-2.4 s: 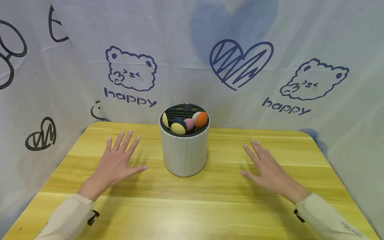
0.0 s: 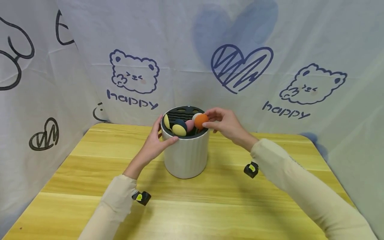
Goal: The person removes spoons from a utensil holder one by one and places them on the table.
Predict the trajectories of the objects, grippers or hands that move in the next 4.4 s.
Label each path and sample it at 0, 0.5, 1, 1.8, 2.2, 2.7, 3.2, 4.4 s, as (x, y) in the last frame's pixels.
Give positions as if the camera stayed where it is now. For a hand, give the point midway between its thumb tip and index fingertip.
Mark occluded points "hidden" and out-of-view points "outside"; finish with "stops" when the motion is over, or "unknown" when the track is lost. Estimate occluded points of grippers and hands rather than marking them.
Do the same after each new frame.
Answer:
orange spoon: (202, 122) (203, 122) (204, 120) (204, 113) (206, 109) (215, 98) (218, 98) (224, 126)
right hand: (202, 121) (203, 120) (206, 117) (204, 109) (208, 100) (220, 84) (223, 83) (225, 110)

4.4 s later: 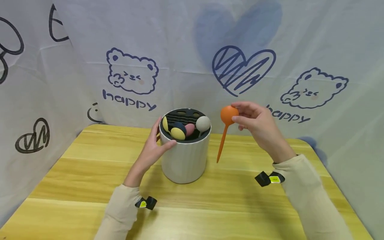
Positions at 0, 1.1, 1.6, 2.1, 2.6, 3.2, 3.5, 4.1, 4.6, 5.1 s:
orange spoon: (226, 129) (222, 156) (221, 164) (219, 172) (217, 174) (216, 176) (216, 177) stops
right hand: (227, 113) (220, 135) (219, 141) (216, 148) (216, 151) (214, 153) stops

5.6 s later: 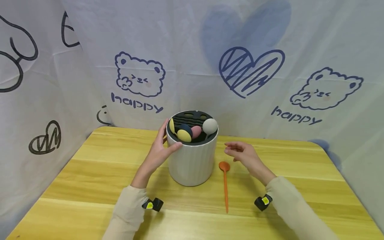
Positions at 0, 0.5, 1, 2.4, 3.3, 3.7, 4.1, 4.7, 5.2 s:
white spoon: (210, 127) (210, 127) (210, 127) (208, 127) (210, 122) (211, 116) (213, 113) (217, 106) (224, 98)
right hand: (222, 146) (225, 134) (219, 127) (207, 127) (209, 120) (210, 111) (212, 104) (218, 94) (226, 84)

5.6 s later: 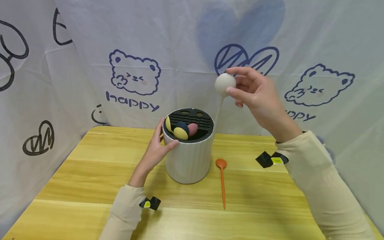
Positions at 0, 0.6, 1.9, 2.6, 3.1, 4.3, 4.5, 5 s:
white spoon: (222, 99) (221, 116) (226, 147) (233, 165) (235, 172) (235, 178) stops
right hand: (223, 84) (221, 100) (226, 128) (230, 143) (231, 150) (231, 158) stops

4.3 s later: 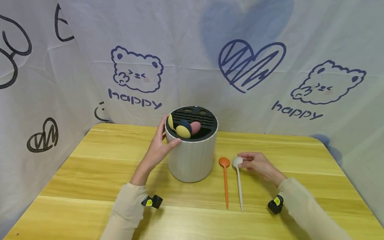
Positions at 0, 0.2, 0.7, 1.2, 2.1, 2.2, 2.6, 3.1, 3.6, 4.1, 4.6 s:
right hand: (234, 157) (234, 158) (234, 158) (234, 157) (233, 146) (232, 143) (223, 132) (214, 127) (204, 123) (199, 121) (196, 125)

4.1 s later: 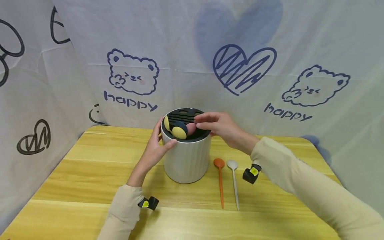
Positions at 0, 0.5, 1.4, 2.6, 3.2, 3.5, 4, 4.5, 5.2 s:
pink spoon: (191, 129) (191, 129) (193, 127) (193, 111) (197, 103) (200, 103) (209, 91) (216, 110) (222, 138)
right hand: (195, 122) (191, 126) (194, 127) (197, 103) (200, 93) (202, 88) (212, 73) (215, 91) (220, 118)

